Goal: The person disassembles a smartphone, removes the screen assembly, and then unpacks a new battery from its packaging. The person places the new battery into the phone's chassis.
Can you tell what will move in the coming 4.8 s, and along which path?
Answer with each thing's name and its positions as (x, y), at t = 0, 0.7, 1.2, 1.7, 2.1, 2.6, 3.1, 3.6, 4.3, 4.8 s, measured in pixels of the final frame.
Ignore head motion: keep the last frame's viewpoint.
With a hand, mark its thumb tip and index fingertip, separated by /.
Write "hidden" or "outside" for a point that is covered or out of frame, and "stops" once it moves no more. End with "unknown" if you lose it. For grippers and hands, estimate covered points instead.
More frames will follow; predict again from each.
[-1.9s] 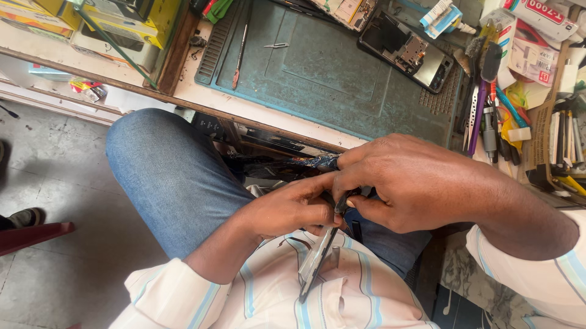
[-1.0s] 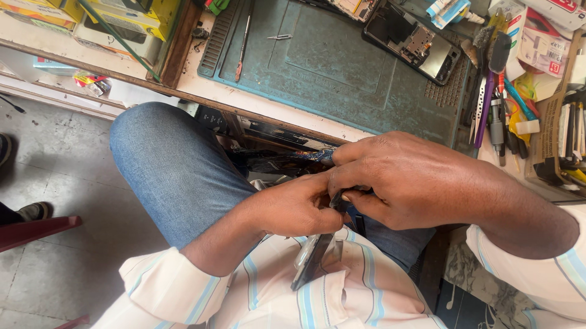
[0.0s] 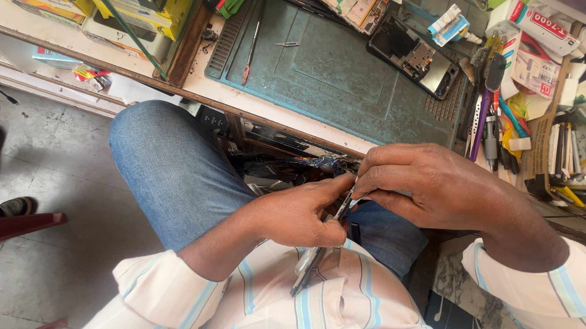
left hand: (339, 235)/(362, 188) (341, 232)/(362, 190) (340, 233)/(365, 201) (330, 231)/(358, 196) (335, 234)/(357, 205) (335, 225)/(359, 185) (337, 228)/(358, 189) (340, 231)/(358, 194) (336, 222)/(351, 180) (344, 227)/(364, 179)
right hand: (372, 204)/(359, 193) (381, 204)/(360, 195) (370, 225)/(348, 212) (365, 223)/(344, 212) (359, 223)/(346, 216) (366, 211)/(344, 202) (371, 200)/(353, 191) (376, 208)/(359, 200) (382, 211)/(347, 193) (393, 184)/(381, 174)

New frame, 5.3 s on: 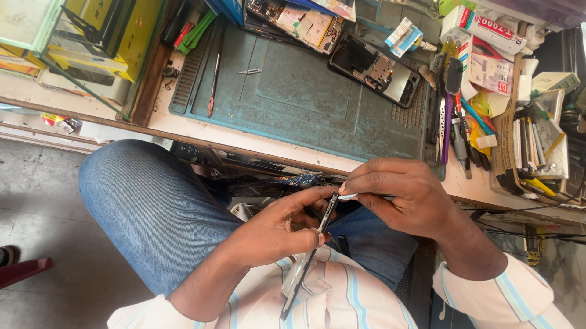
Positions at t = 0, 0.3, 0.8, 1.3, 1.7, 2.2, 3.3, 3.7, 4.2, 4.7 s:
smartphone screen assembly: (309, 257) (310, 260) (309, 260) (308, 258) (308, 258) (300, 260) (271, 260) (242, 265) (230, 274) (236, 271)
flat black pry tool: (362, 196) (356, 201) (367, 199) (367, 199) (374, 203) (361, 208) (313, 243) (283, 246) stops
left hand: (318, 241)/(335, 190) (323, 248)/(341, 199) (333, 233)/(352, 208) (334, 231)/(355, 218) (332, 237)/(356, 225) (324, 263)/(337, 224) (270, 274)/(280, 254) (239, 283)/(247, 246) (217, 298)/(222, 278) (230, 290)/(231, 277)
right hand: (355, 196)/(346, 189) (357, 199)/(349, 192) (360, 215)/(366, 209) (362, 216)/(366, 211) (368, 217)/(368, 215) (362, 218)/(364, 215) (303, 254)/(307, 246) (273, 255)/(276, 245) (267, 257)/(268, 252) (268, 258)/(271, 253)

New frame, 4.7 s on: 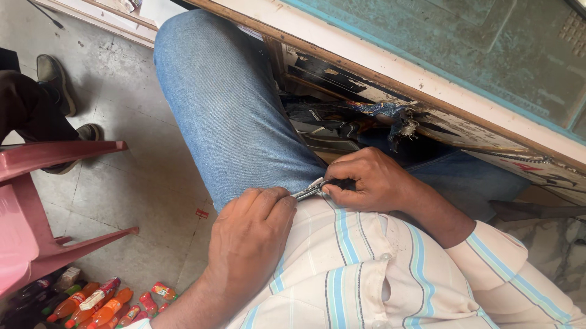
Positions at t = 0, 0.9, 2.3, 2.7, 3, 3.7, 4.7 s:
smartphone screen assembly: (297, 196) (300, 193) (295, 195) (294, 197) (294, 197) (269, 208) (316, 173)
flat black pry tool: (341, 185) (332, 185) (345, 186) (344, 187) (342, 190) (335, 185) (364, 171)
left hand: (289, 213)/(292, 201) (294, 202)/(289, 199) (292, 201)/(285, 196) (291, 205)/(285, 200) (291, 205)/(286, 201) (245, 229)/(223, 191) (315, 136)/(317, 123)
right hand: (328, 193)/(331, 189) (321, 196)/(320, 185) (331, 196)/(333, 186) (331, 195)/(330, 184) (327, 197)/(328, 186) (319, 194)/(317, 185) (343, 177)/(342, 178)

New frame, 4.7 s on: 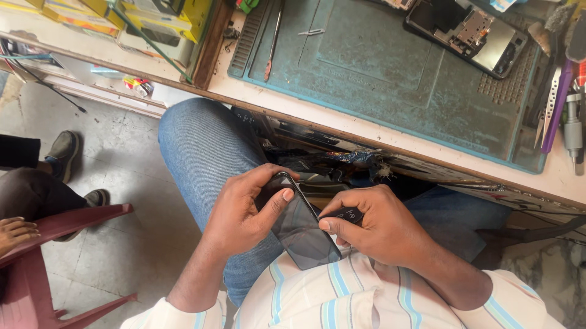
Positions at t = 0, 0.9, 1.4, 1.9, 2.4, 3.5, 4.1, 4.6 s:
smartphone screen assembly: (297, 224) (313, 218) (309, 214) (281, 214) (288, 218) (333, 228) (333, 233) (336, 237)
flat black pry tool: (342, 217) (336, 166) (315, 151) (338, 220) (359, 209) (391, 219) (393, 242) (398, 247)
left hand: (293, 191)/(295, 179) (311, 196)/(307, 178) (320, 211)/(301, 181) (270, 199)/(263, 181) (261, 216)/(248, 175) (331, 255)/(337, 194) (330, 260)/(337, 201) (328, 259)/(341, 203)
right hand: (324, 224)/(324, 225) (317, 177)/(316, 161) (303, 165)/(300, 137) (321, 229)/(321, 220) (344, 221)/(333, 203) (379, 223)/(378, 210) (380, 245)/(377, 236) (383, 251)/(377, 243)

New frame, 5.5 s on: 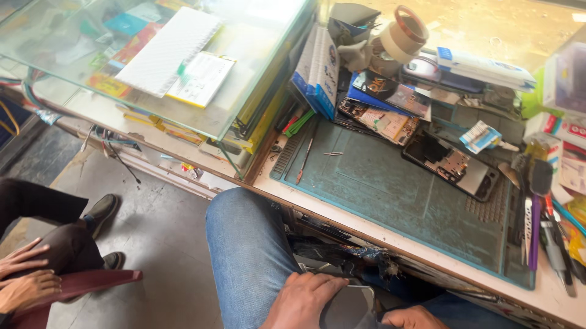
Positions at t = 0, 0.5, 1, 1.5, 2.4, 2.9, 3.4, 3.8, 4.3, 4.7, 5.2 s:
smartphone screen assembly: (346, 309) (324, 251) (328, 233) (322, 232) (275, 300) (269, 306) (263, 312) (263, 303) (262, 294) (272, 293) (276, 292)
flat black pry tool: (388, 324) (364, 269) (371, 242) (349, 257) (306, 285) (293, 301) (292, 310) (301, 308) (305, 324) (312, 324) (317, 320)
left hand: (333, 306)/(344, 277) (319, 276)/(308, 222) (328, 265)/(308, 204) (326, 260)/(299, 204) (258, 308)/(242, 279) (260, 294)/(252, 263) (258, 299)/(241, 280) (269, 309)/(249, 271) (282, 315)/(235, 268) (291, 315)/(244, 275) (296, 315)/(253, 273)
right hand: (382, 328)/outside (346, 272)/(358, 287) (354, 243)/(355, 248) (332, 260)/(340, 269) (291, 295)/(306, 299) (283, 311)/(298, 302) (279, 318)/(298, 311) (285, 316)/(296, 305) (282, 326)/(294, 315) (293, 328)/(297, 313) (297, 324)/(303, 311)

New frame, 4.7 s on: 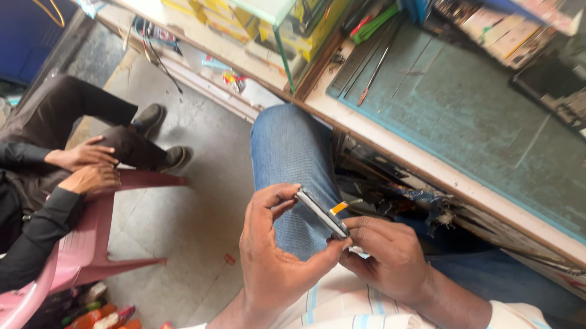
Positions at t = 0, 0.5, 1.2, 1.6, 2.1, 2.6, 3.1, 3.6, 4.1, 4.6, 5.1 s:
smartphone screen assembly: (320, 214) (323, 214) (333, 188) (338, 200) (336, 203) (344, 206) (346, 214) (353, 213) (394, 200) (411, 215) (405, 224)
flat black pry tool: (358, 252) (362, 251) (376, 240) (404, 246) (403, 248) (406, 244) (428, 228) (429, 231) (530, 160) (526, 153) (526, 153)
left hand: (342, 239)/(294, 189) (346, 240)/(302, 189) (343, 212)/(311, 161) (360, 230)/(346, 191) (337, 218)/(320, 190) (340, 222)/(333, 191) (332, 219)/(344, 200) (338, 226)/(342, 193) (395, 235)/(376, 174) (406, 259)/(392, 206) (403, 259)/(389, 213)
right hand: (337, 253)/(343, 239) (339, 249)/(348, 238) (359, 242)/(363, 232) (371, 245)/(386, 235) (378, 243)/(393, 237) (386, 246)/(398, 239) (412, 232)/(411, 225) (412, 231)/(408, 219) (502, 158)/(525, 131) (433, 232)/(433, 188) (425, 226)/(425, 201)

